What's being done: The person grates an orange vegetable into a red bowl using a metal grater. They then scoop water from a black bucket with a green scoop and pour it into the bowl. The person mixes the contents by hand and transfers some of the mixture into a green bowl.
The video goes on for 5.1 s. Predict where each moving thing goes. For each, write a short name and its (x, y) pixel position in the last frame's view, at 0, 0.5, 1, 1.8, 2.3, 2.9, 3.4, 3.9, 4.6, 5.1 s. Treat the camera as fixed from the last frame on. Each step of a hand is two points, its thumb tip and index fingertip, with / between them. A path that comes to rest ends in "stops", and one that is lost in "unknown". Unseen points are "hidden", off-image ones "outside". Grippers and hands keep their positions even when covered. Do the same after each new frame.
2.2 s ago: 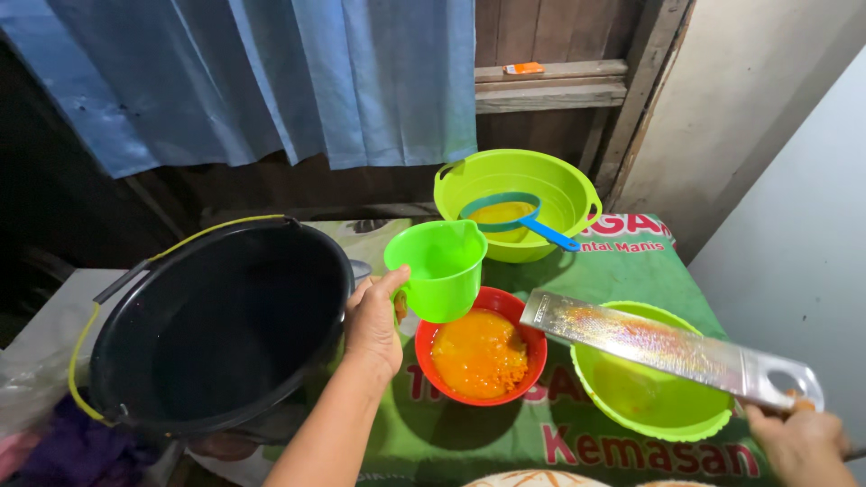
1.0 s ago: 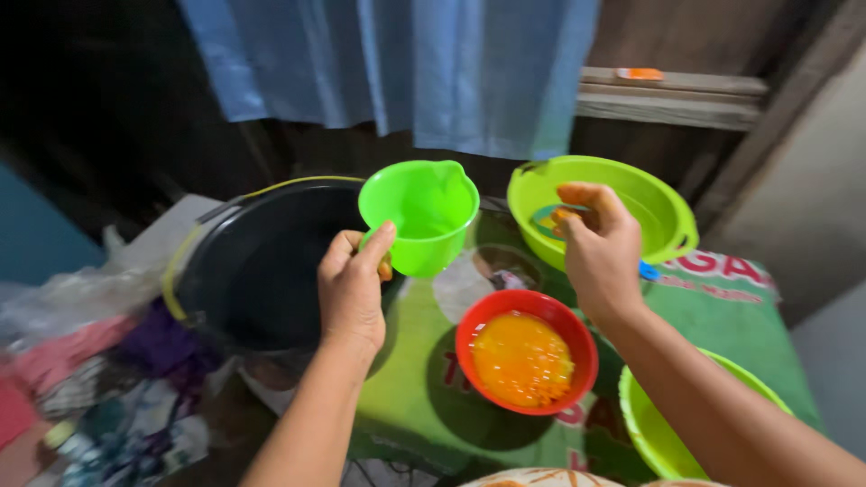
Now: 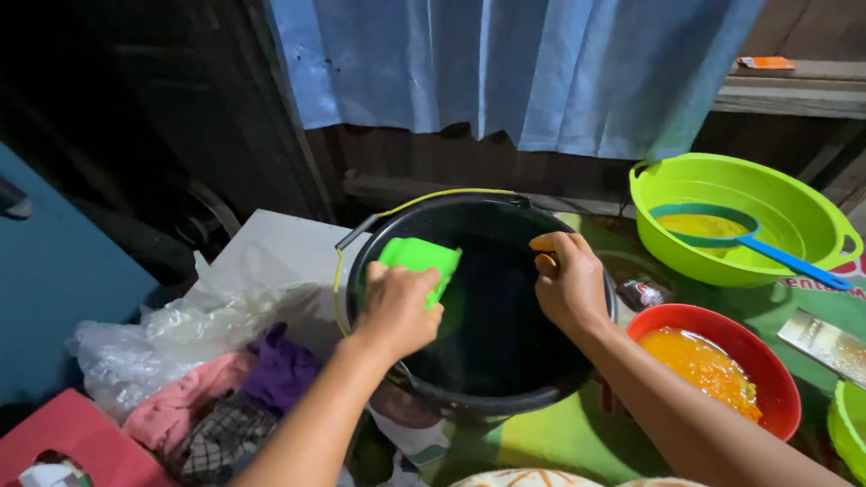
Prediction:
green plastic water scoop: (418, 266) (448, 310) (535, 251) (707, 340) (708, 328) (740, 291) (745, 279) (711, 258) (494, 280) (437, 289)
left hand: (438, 307)/(432, 290) (427, 291)/(415, 297) (480, 246)/(463, 254) (688, 321)/(662, 321) (711, 320)/(690, 307) (757, 337)/(761, 327) (756, 337)/(767, 329) (698, 260)/(663, 254) (490, 287)/(470, 289) (466, 311)/(450, 300)
right hand: (544, 259)/(538, 242) (547, 275)/(538, 250) (645, 244)/(644, 225) (715, 352)/(706, 335) (684, 344)/(661, 335) (659, 332)/(644, 331) (690, 341)/(690, 337) (707, 364)/(689, 353) (698, 332)/(692, 303) (567, 288)/(544, 267)

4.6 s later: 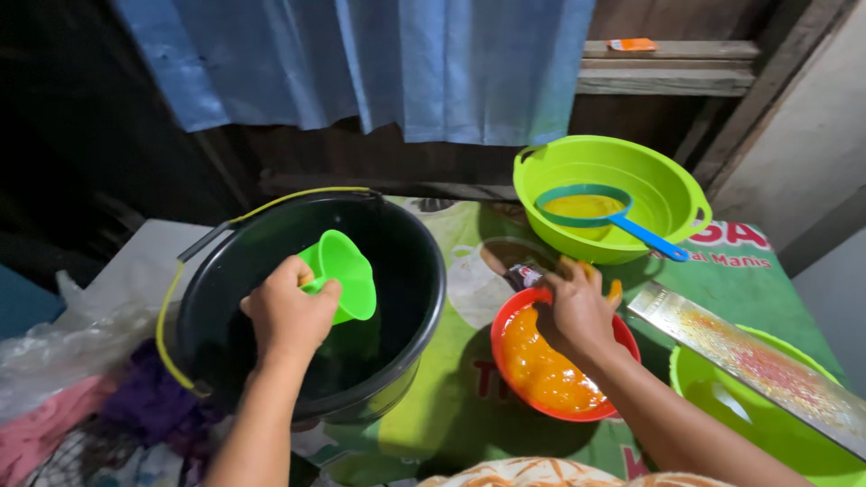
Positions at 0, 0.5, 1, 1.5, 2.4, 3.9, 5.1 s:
green plastic water scoop: (338, 277) (283, 290) (306, 304) (351, 306) (540, 292) (537, 292) (327, 303)
left hand: (335, 284)/(313, 288) (308, 311)/(288, 302) (320, 331)/(307, 319) (296, 295)/(280, 314) (517, 267)/(490, 275) (528, 273)/(499, 275) (347, 322)/(334, 321)
right hand: (541, 307)/(536, 279) (400, 279)/(373, 261) (386, 275)/(372, 264) (419, 262)/(405, 245) (606, 310)/(600, 292) (582, 323)/(578, 317) (416, 272)/(395, 259)

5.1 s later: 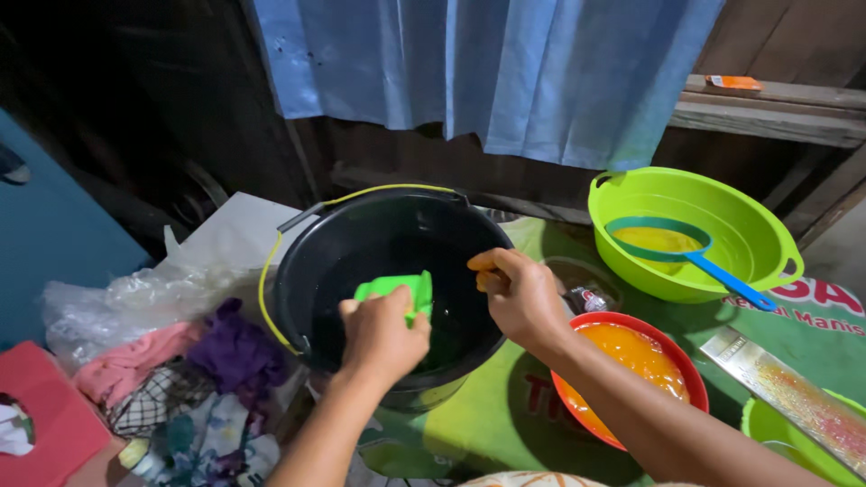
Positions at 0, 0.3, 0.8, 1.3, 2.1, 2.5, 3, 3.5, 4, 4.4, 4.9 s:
green plastic water scoop: (398, 295) (434, 334) (416, 309) (403, 315) (400, 322) stops
small printed plastic packet: (585, 300) (585, 300) (585, 300) (585, 300) (585, 300) (585, 300) (585, 300) (585, 300) (585, 300) (569, 296) (567, 292)
left hand: (421, 315)/(410, 311) (419, 303)/(407, 322) (431, 335)/(432, 342) (429, 363)/(413, 346) (515, 366)/(498, 374) (636, 373)/(624, 369) (619, 366)/(611, 364) (557, 344)/(545, 331) (552, 330)/(539, 315) (550, 329)/(538, 314) (559, 318)/(547, 308)
right hand: (495, 278)/(477, 263) (476, 282)/(464, 267) (434, 303)/(432, 294) (418, 323)/(409, 305) (529, 315)/(526, 304) (684, 425)/(706, 400) (780, 471)/(769, 420) (762, 394)/(764, 379) (603, 307)/(604, 307) (572, 308)/(586, 309) (566, 289)/(566, 294)

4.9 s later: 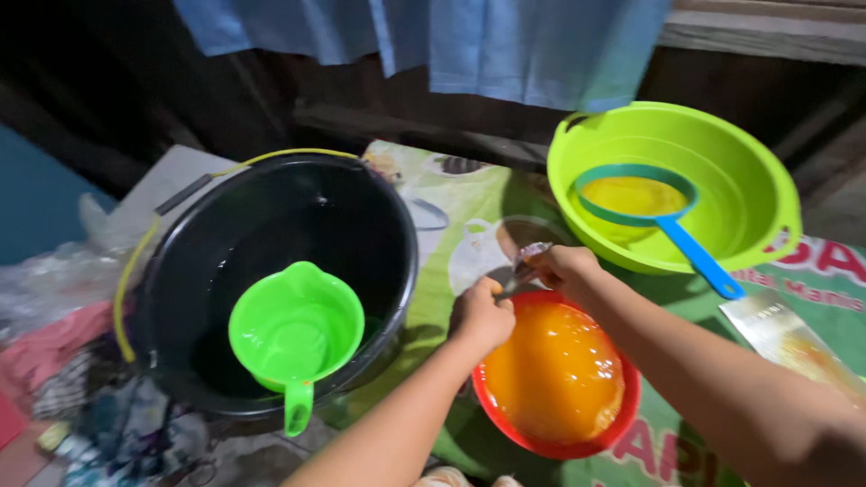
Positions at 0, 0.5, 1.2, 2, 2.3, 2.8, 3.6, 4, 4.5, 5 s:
long metal grater: (798, 345) (798, 345) outside outside outside outside outside stops
small green bowl with scalloped rim: (799, 453) (799, 453) (799, 453) (816, 454) (793, 475) (791, 481) (802, 483) (790, 482) outside outside
small printed plastic packet: (526, 265) (691, 417) (661, 435) (661, 435) (661, 435) (661, 435) (657, 482) outside (829, 453) outside
left hand: (506, 302)/(496, 288) (565, 323)/(555, 307) (652, 383)/(642, 363) (744, 438)/(729, 433) (709, 449)/(691, 417) outside/(655, 446) outside/(636, 445) outside (857, 424)/(864, 428) outside/(862, 422)
right hand: (526, 261)/(527, 265) (685, 431)/(695, 396) outside outside outside outside outside outside/(724, 486) outside/(833, 407) outside

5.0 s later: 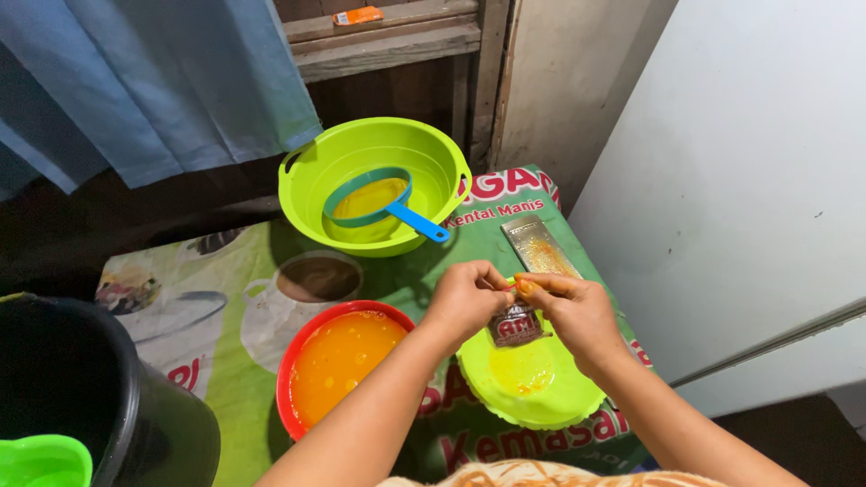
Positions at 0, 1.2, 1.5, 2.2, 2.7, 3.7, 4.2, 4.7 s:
green plastic water scoop: (43, 464) (43, 464) (43, 464) (43, 464) (43, 464) (43, 464) outside outside
small printed plastic packet: (514, 322) (540, 305) (522, 317) (482, 276) (264, 294) (248, 391) stops
left hand: (513, 296)/(507, 292) (511, 283)/(509, 286) (495, 305)/(497, 302) (460, 290)/(459, 287) (268, 306)/(270, 310) outside outside outside
right hand: (527, 288)/(520, 280) (592, 289)/(584, 283) (545, 308)/(533, 294) (536, 299)/(551, 252) (494, 292)/(491, 275) (316, 347)/(310, 333) (68, 359)/(54, 337) (44, 380)/(30, 364)

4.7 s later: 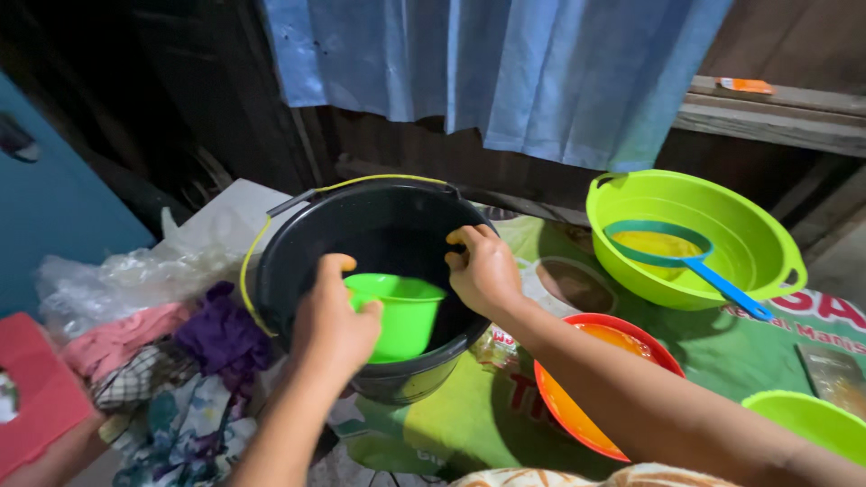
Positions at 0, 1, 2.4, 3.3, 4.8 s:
green plastic water scoop: (392, 317) (371, 316) (639, 318) (731, 428) (730, 370)
left hand: (371, 304)/(345, 265) (344, 286)/(334, 285) (626, 296)/(613, 289) (802, 409)/(794, 398) (851, 413)/(865, 406)
right hand: (454, 256)/(452, 241) (450, 257)/(448, 242) (789, 395)/(782, 374) (775, 445)/(763, 443) (758, 468)/(765, 460)

